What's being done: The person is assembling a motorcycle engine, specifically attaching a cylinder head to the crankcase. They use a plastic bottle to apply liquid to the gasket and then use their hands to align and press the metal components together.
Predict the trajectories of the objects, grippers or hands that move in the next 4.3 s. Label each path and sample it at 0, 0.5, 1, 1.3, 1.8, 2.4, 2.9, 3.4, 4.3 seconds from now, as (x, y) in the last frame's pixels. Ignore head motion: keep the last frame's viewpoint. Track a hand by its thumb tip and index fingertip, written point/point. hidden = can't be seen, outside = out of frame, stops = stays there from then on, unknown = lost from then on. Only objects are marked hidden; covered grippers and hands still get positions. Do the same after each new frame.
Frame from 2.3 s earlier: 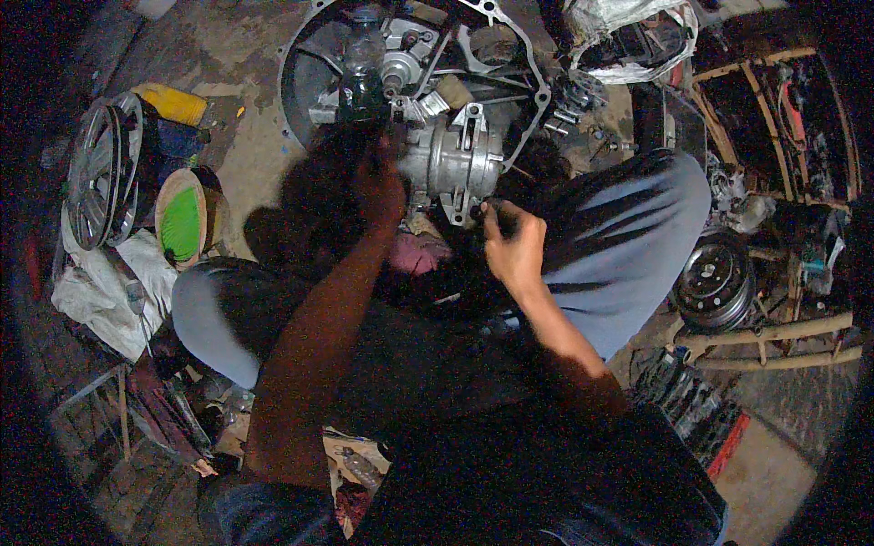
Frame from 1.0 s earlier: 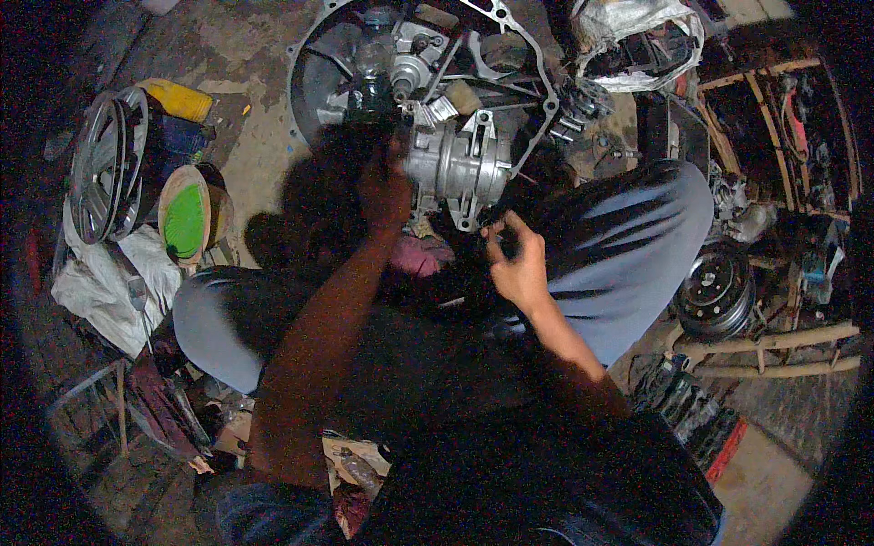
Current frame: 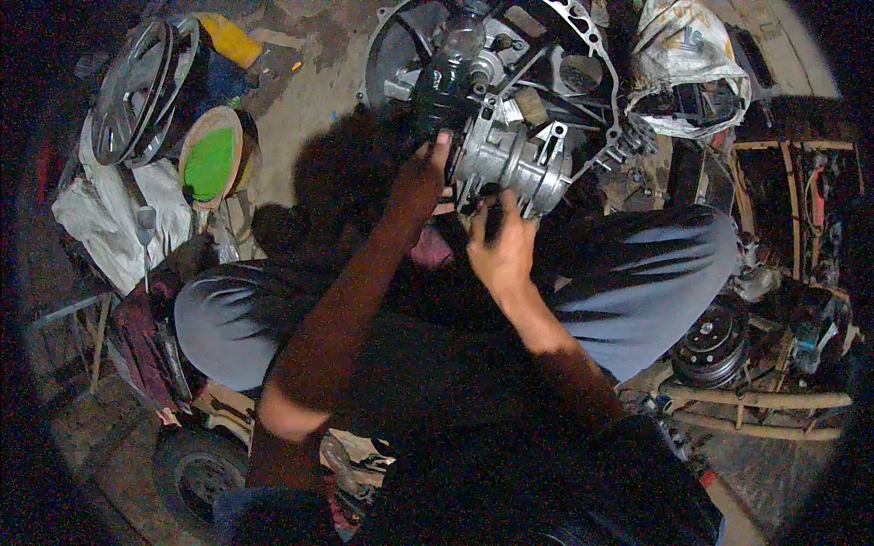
clear plastic bottle with blue cap: (449, 71) (449, 71) (449, 71) (437, 68) (449, 53) (422, 35) (459, 219) (472, 234) (473, 246)
small thin metal pin: (492, 201) (550, 224) (556, 210) (562, 182) (620, 123) (621, 119) (613, 121) (524, 140) hidden
left hand: (440, 132)/(446, 147) (458, 150)/(450, 143) (486, 176)/(474, 130) (445, 108)/(409, 75) (468, 80)/(438, 63) (444, 60)/(401, 45) (467, 238)/(459, 221) (486, 251)/(476, 246) (494, 242)/(478, 250)
right hand: (479, 213)/(487, 203) (549, 231)/(548, 226) (556, 220)/(556, 204) (575, 196)/(582, 176) (623, 125)/(625, 120) (625, 120)/(627, 116) (615, 126)/(616, 122) (538, 158)/(540, 143) (534, 171)/(531, 140)

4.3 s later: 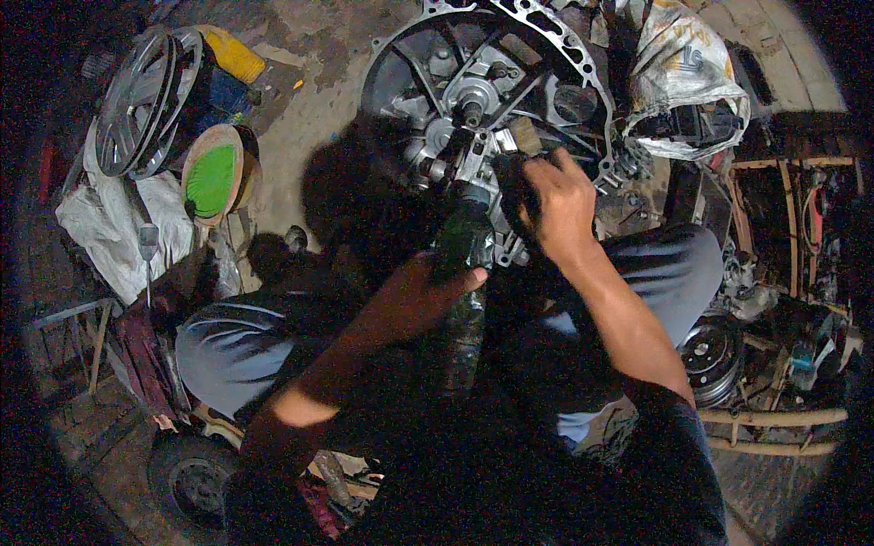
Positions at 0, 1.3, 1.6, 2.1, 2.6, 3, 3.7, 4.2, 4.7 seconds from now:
clear plastic bottle with blue cap: (463, 280) (456, 243) (403, 161) (401, 92) (403, 70) (477, 201) (497, 298) (498, 300) (477, 304)
small thin metal pin: hidden (507, 168) (547, 142) (581, 132) (647, 133) (675, 144) (621, 156) stops
left hand: (484, 276)/(469, 281) (475, 265)/(456, 254) (433, 175)/(400, 146) (437, 113)/(389, 92) (442, 88)/(395, 66) (496, 247)/(480, 194) (520, 291)/(510, 288) (519, 295)/(510, 289) (490, 325)/(483, 299)
right hand: (527, 204)/(524, 174) (523, 184)/(527, 170) (552, 148)/(560, 143) (587, 137)/(592, 136) (646, 138)/(652, 136) (672, 148)/(675, 147) (627, 168)/(637, 157) stops

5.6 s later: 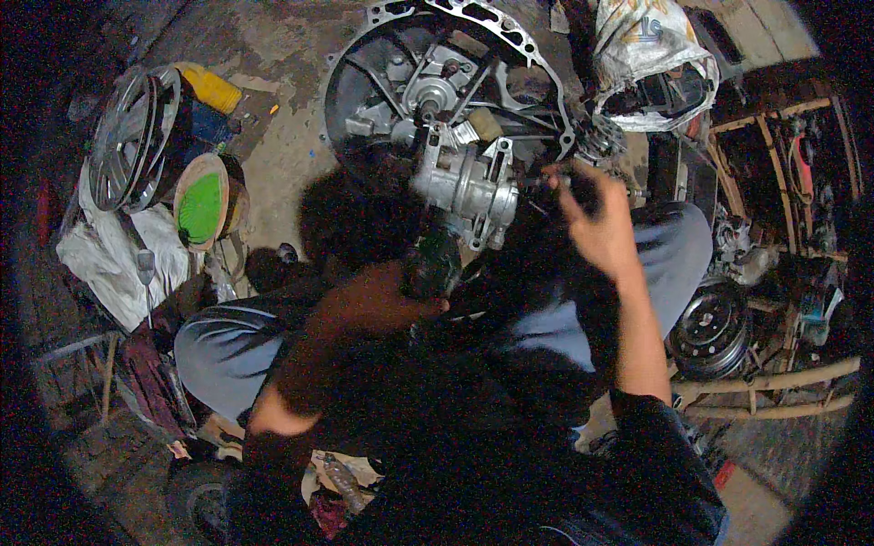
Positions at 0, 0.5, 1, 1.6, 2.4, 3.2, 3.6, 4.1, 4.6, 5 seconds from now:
clear plastic bottle with blue cap: (433, 270) (359, 140) (370, 107) (368, 91) stops
small thin metal pin: (552, 175) (510, 227) (508, 226) (516, 241) (496, 242) (492, 243) (496, 230) (494, 242) (504, 235) (507, 225)
left hand: (445, 309)/(435, 279) (386, 169)/(359, 137) (391, 127)/(355, 93) (397, 110)/(359, 90) (433, 183)/(420, 174) (431, 183)/(408, 171) (430, 183)/(409, 173) (431, 183)/(412, 173) stops
right hand: (560, 183)/(559, 170) (512, 232)/(513, 228) (512, 229)/(513, 222) (515, 243)/(518, 236) (491, 252)/(498, 252) (493, 249)/(496, 247) (490, 246)/(494, 241) (499, 250)/(500, 245) (511, 237)/(504, 230) (513, 238)/(509, 225)

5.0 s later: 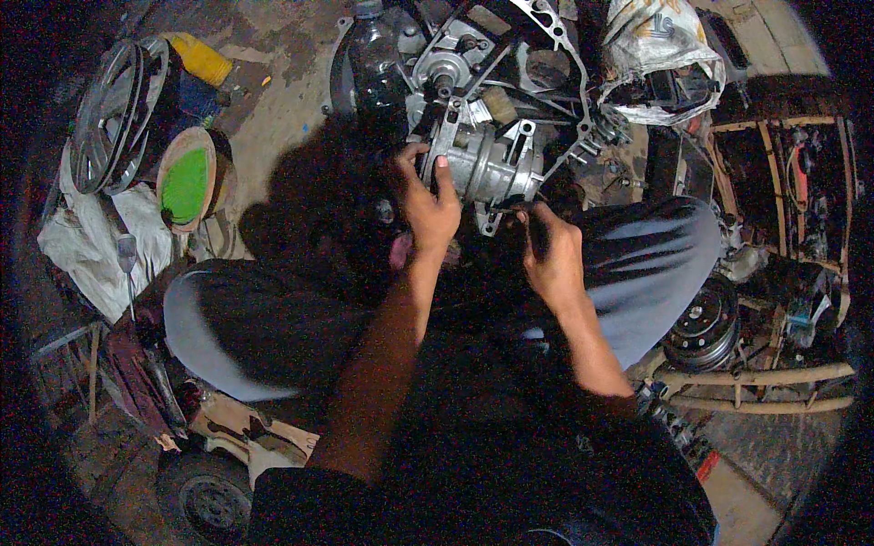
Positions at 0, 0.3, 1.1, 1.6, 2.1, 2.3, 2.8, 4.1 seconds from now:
right hand: (526, 224)/(522, 210) (531, 226)/(518, 198) (523, 228)/(514, 216) (527, 208)/(509, 194) (521, 218)/(511, 205) (524, 219)/(516, 206) (525, 226)/(513, 208) (524, 216)/(506, 198)

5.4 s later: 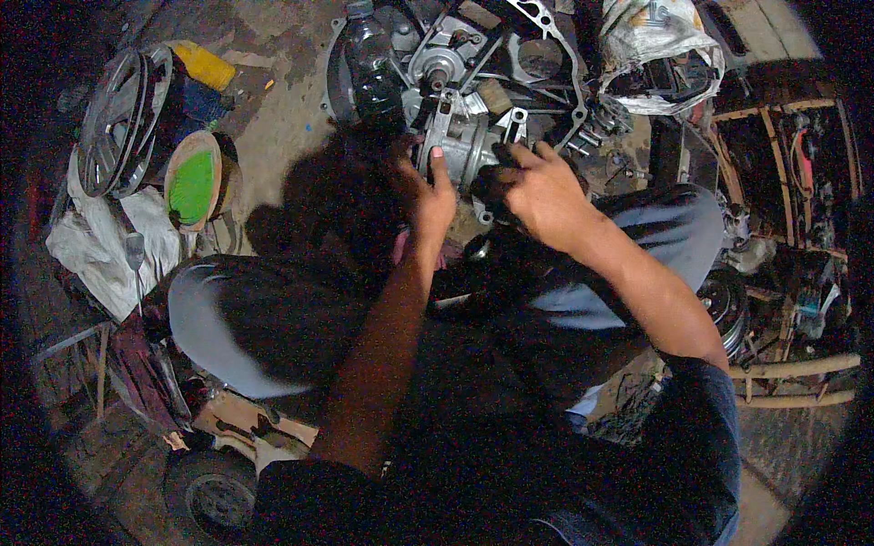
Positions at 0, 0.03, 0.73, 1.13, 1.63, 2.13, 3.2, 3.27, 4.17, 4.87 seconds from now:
small thin metal pin: hidden hidden hidden (515, 197) (519, 192) (498, 222) (488, 246) (489, 247) (503, 222) (515, 207)
left hand: (439, 151)/(414, 140) (439, 151)/(413, 139) (436, 157)/(414, 147) (442, 153)/(422, 143) (441, 153)/(422, 143) (441, 152)/(422, 142) (484, 243)/(469, 236) (483, 242)/(467, 233) (440, 169)/(414, 156) (439, 170)/(407, 155)
right hand: (519, 208)/(512, 198) (518, 209)/(511, 200) (511, 223)/(500, 209) (531, 216)/(525, 187) (529, 211)/(530, 196) (497, 250)/(505, 227) (497, 261)/(503, 253) (499, 259)/(503, 250) (518, 225)/(521, 221) (519, 215)/(525, 211)

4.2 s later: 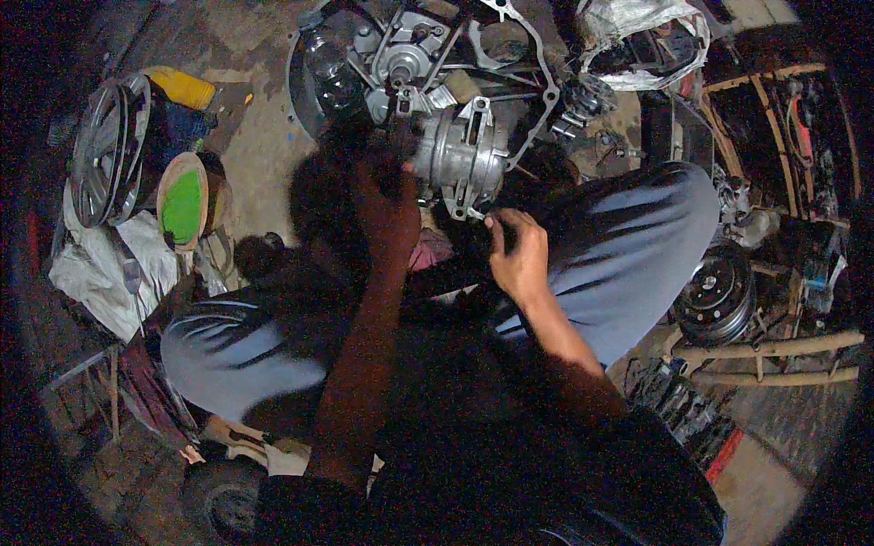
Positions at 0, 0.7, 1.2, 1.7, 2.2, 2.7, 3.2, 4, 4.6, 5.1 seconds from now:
small thin metal pin: (481, 216) (492, 198) (491, 200) (488, 200) (484, 217) (485, 206) (485, 205) (485, 202) (475, 226) (458, 242)
left hand: (410, 167)/(384, 157) (409, 169)/(377, 157) (413, 171)/(380, 155) (413, 170)/(369, 158) (412, 173)/(381, 162) (415, 169)/(389, 153) (417, 172)/(389, 155) (412, 170)/(385, 156) (462, 224)/(459, 227) (448, 222)/(444, 229)
right hand: (497, 217)/(500, 212) (497, 207)/(503, 202) (495, 208)/(500, 204) (492, 213)/(495, 211) (492, 216)/(493, 217) (491, 209)/(492, 214) (490, 212)/(493, 213) (488, 214)/(490, 216) (489, 234)/(487, 227) (458, 243)/(462, 239)

